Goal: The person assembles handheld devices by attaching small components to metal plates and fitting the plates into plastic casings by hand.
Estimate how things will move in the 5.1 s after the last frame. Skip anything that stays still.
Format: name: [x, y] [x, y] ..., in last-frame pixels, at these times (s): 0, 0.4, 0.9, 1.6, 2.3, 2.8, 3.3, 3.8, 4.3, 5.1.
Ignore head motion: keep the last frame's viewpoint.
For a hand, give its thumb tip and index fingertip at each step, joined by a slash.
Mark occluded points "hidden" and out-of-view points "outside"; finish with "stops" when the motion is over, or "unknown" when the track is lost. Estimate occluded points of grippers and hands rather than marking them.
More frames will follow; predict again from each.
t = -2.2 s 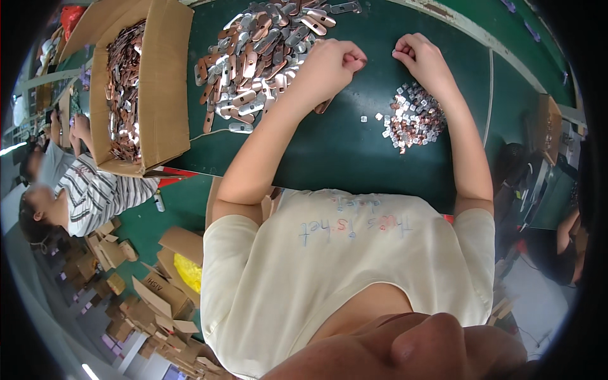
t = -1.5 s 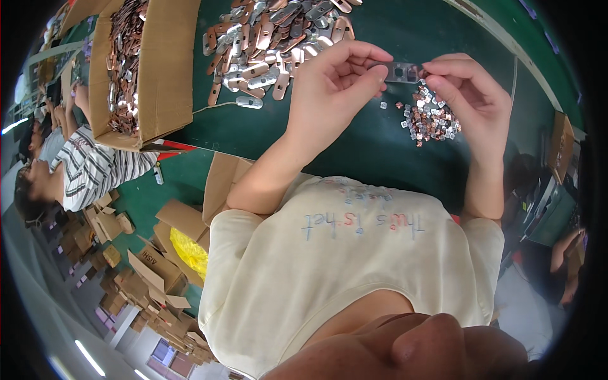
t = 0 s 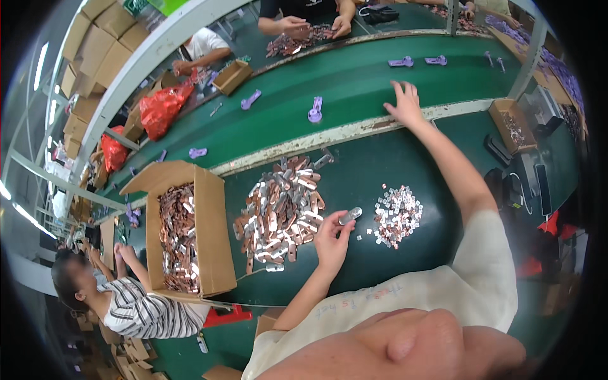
purple plastic casing: [401, 63] [390, 65] [365, 139] [346, 227] [347, 234] hidden hidden hidden hidden hidden
oblong metal plate: hidden hidden hidden hidden hidden [320, 220] [328, 213] [347, 246] [356, 235] [353, 212]
small square button: [359, 237] [359, 237] [359, 237] [359, 237] [359, 237] [359, 237] [358, 238] [356, 239] [357, 233] [357, 211]
left hand: [349, 224]/[342, 214] [341, 222]/[334, 212] [349, 227]/[344, 213] [350, 241]/[343, 221] [347, 237]/[339, 236] [315, 224]/[319, 213] [324, 221]/[323, 214] [343, 253]/[340, 240] [355, 248]/[349, 230] [353, 222]/[349, 210]
right hand: [385, 110]/[389, 89] [388, 74]/[390, 60] [378, 143]/[368, 130] [373, 227]/[359, 215] [364, 236]/[360, 225] [359, 109]/[363, 104] [363, 235]/[360, 232] [366, 239]/[361, 233] [363, 234]/[359, 224] [377, 98]/[378, 79]

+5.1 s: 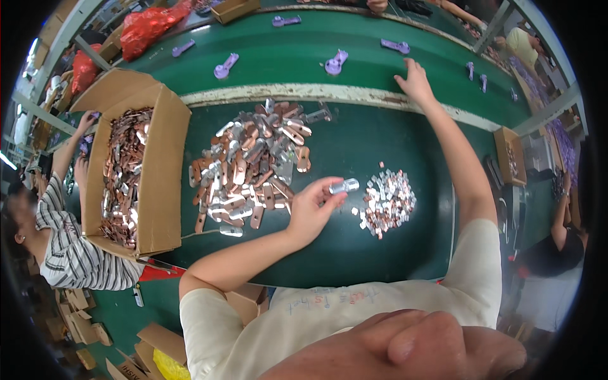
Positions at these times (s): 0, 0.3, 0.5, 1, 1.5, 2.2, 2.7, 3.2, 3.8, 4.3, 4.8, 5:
purple plastic casing: [395, 46] [389, 48] [377, 64] [389, 207] [374, 218] [375, 220] [382, 150] hidden hidden hidden hidden hidden
oblong metal plate: [344, 186] [346, 195] [355, 202] [365, 209] [376, 219] [372, 221] hidden hidden hidden hidden hidden hidden
oblong metal plate: [311, 202] [311, 202] [311, 202] [311, 202] [311, 202] [311, 202] [311, 202] [321, 208] [335, 217] [350, 228] [352, 232] [356, 231]
small square button: [349, 185] [352, 194] [360, 201] [369, 209] [378, 219] hidden hidden hidden hidden hidden hidden hidden
small square button: hidden hidden hidden hidden hidden hidden hidden hidden [363, 211] [366, 227] stops
left hand: [341, 197]/[339, 182] [345, 205]/[343, 189] [348, 212]/[348, 195] [360, 221]/[364, 199] [362, 232]/[367, 209] [356, 223]/[354, 212] [327, 179]/[323, 169] [313, 199]/[311, 191] [328, 218]/[330, 206] [343, 228]/[344, 217] [348, 237]/[349, 223] [351, 241]/[349, 221]
right hand: [396, 76]/[403, 59] [386, 55]/[394, 43] [377, 66]/[376, 68] [395, 216]/[398, 193] [387, 230]/[389, 208] [376, 233]/[380, 215] [382, 133]/[383, 131] [371, 197]/[368, 189] [367, 215]/[364, 209] [375, 230]/[372, 221] [373, 244]/[366, 234] [374, 239]/[370, 233]

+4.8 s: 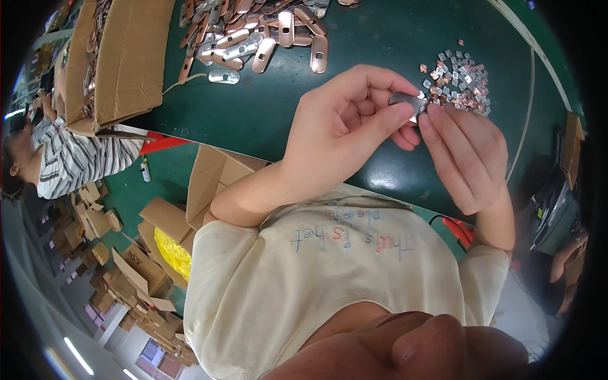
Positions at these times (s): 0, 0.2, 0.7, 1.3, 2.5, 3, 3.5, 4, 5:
purple plastic casing: hidden hidden hidden hidden [524, 86] [466, 148] [457, 145] [442, 140] hidden
oblong metal plate: [410, 106] [417, 108] [402, 64] [403, 63] [414, 80] [433, 127] [443, 138] hidden hidden
oblong metal plate: [318, 54] [318, 54] [318, 54] [318, 54] [318, 54] [318, 54] [318, 54] [318, 54] [376, 83]
small square button: [425, 107] [429, 110] [410, 66] [410, 64] [424, 85] hidden hidden hidden hidden
left hand: [404, 113]/[410, 89] [405, 122]/[411, 87] [401, 73]/[402, 51] [400, 74]/[402, 55] [404, 89]/[408, 64] [416, 142]/[426, 104] [422, 145]/[430, 113] [406, 127]/[404, 110] [378, 97]/[390, 73]
right hand: [434, 141]/[433, 120] [438, 134]/[440, 122] [499, 322]/[563, 279] [487, 8]/outside [519, 92]/[528, 85] [463, 161]/[479, 131] [456, 161]/[468, 133] [438, 142]/[455, 126] [432, 73]/[435, 64]

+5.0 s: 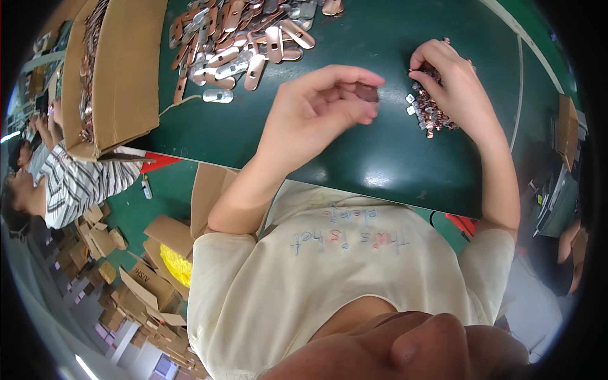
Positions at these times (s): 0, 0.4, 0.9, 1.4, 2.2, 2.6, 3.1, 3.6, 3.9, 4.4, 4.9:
oblong metal plate: [364, 93] [364, 99] [386, 114] [386, 110] [378, 55] [373, 50] [367, 48] [369, 48] [373, 50] [383, 51] [387, 54]
small square button: [411, 72] [413, 93] [393, 118] [396, 107] [385, 57] [380, 53] [375, 49] [376, 49] [381, 53] [391, 54] [396, 56]
left hand: [367, 106]/[377, 81] [366, 101]/[366, 88] [378, 102]/[379, 101] [384, 128]/[388, 93] [377, 66]/[379, 46] [373, 61]/[375, 42] [367, 59]/[368, 39] [368, 59]/[370, 39] [373, 62]/[376, 43] [382, 59]/[384, 41] [388, 66]/[392, 48]
right hand: [418, 75]/[421, 66] [421, 97]/[417, 81] [416, 135]/[412, 115] [417, 140]/[410, 122] [486, 22]/[481, 19] [477, 19]/[473, 18] [467, 16]/[466, 14] [467, 15]/[467, 14] [467, 17]/[467, 15] [471, 19]/[470, 16] [475, 23]/[474, 20]

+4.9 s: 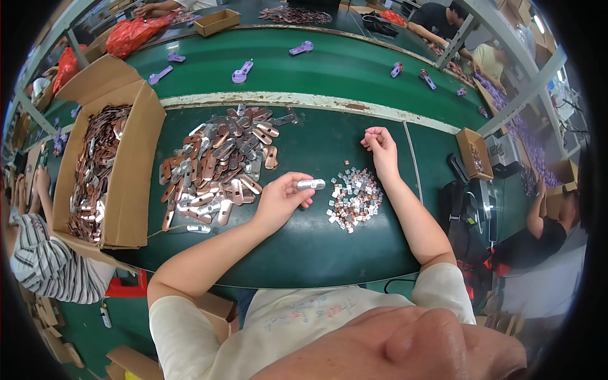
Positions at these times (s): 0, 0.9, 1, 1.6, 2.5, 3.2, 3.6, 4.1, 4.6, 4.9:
purple plastic casing: [396, 69] [396, 69] [387, 61] [393, 130] [350, 207] [347, 213] [348, 208] hidden hidden hidden
oblong metal plate: [310, 184] [314, 189] [313, 188] [315, 183] [319, 209] [341, 212] [342, 209] hidden hidden hidden
oblong metal plate: [234, 185] [234, 185] [234, 185] [234, 185] [234, 185] [234, 185] [234, 185] [240, 187] [247, 190] [296, 207]
small square button: [315, 184] [319, 188] [318, 187] [320, 182] hidden [343, 211] hidden hidden hidden hidden
left hand: [312, 193]/[312, 179] [314, 195]/[315, 183] [314, 195]/[315, 183] [315, 192]/[316, 179] [317, 224]/[317, 199] [331, 226]/[330, 202] [321, 218]/[316, 206] [263, 192]/[241, 186] [254, 193]/[251, 182] [290, 205]/[289, 197]
right hand: [367, 134]/[367, 132] [368, 70]/[376, 64] [368, 71]/[376, 65] [390, 116]/[393, 117] [361, 216]/[360, 188] [360, 219]/[355, 197] [348, 217]/[348, 200] [341, 84]/[343, 88] [341, 171]/[341, 165] [334, 177]/[335, 171]

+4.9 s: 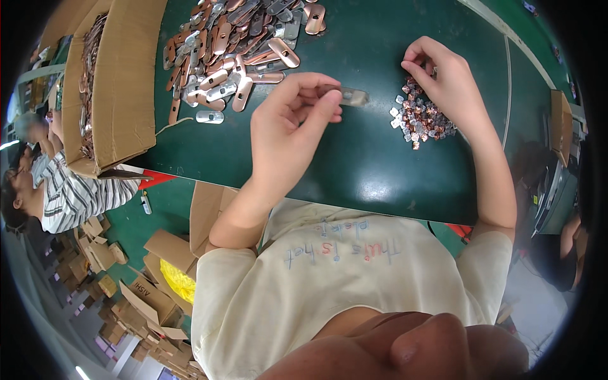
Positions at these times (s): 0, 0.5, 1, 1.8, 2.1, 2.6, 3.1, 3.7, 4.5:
oblong metal plate: [344, 96] [371, 97] [387, 100] [338, 68] [360, 87] [408, 127] [406, 133] [376, 138] [309, 104]
small square button: [404, 63] [405, 93] [392, 96] [343, 61] [371, 86] [435, 131] [423, 132] [383, 145] [321, 107]
left hand: [332, 97]/[333, 83] [356, 113]/[351, 81] [375, 117]/[370, 84] [325, 84]/[317, 51] [359, 97]/[358, 74] [403, 152]/[399, 107] [407, 153]/[405, 116] [359, 170]/[371, 117] [307, 117]/[309, 90]
right hand: [407, 67]/[409, 59] [413, 104]/[406, 81] [400, 106]/[399, 84] [451, 11]/[448, 5] [487, 44]/[483, 41] [462, 147]/[475, 133] [437, 139]/[442, 122] [430, 177]/[410, 140] [510, 179]/[532, 180]

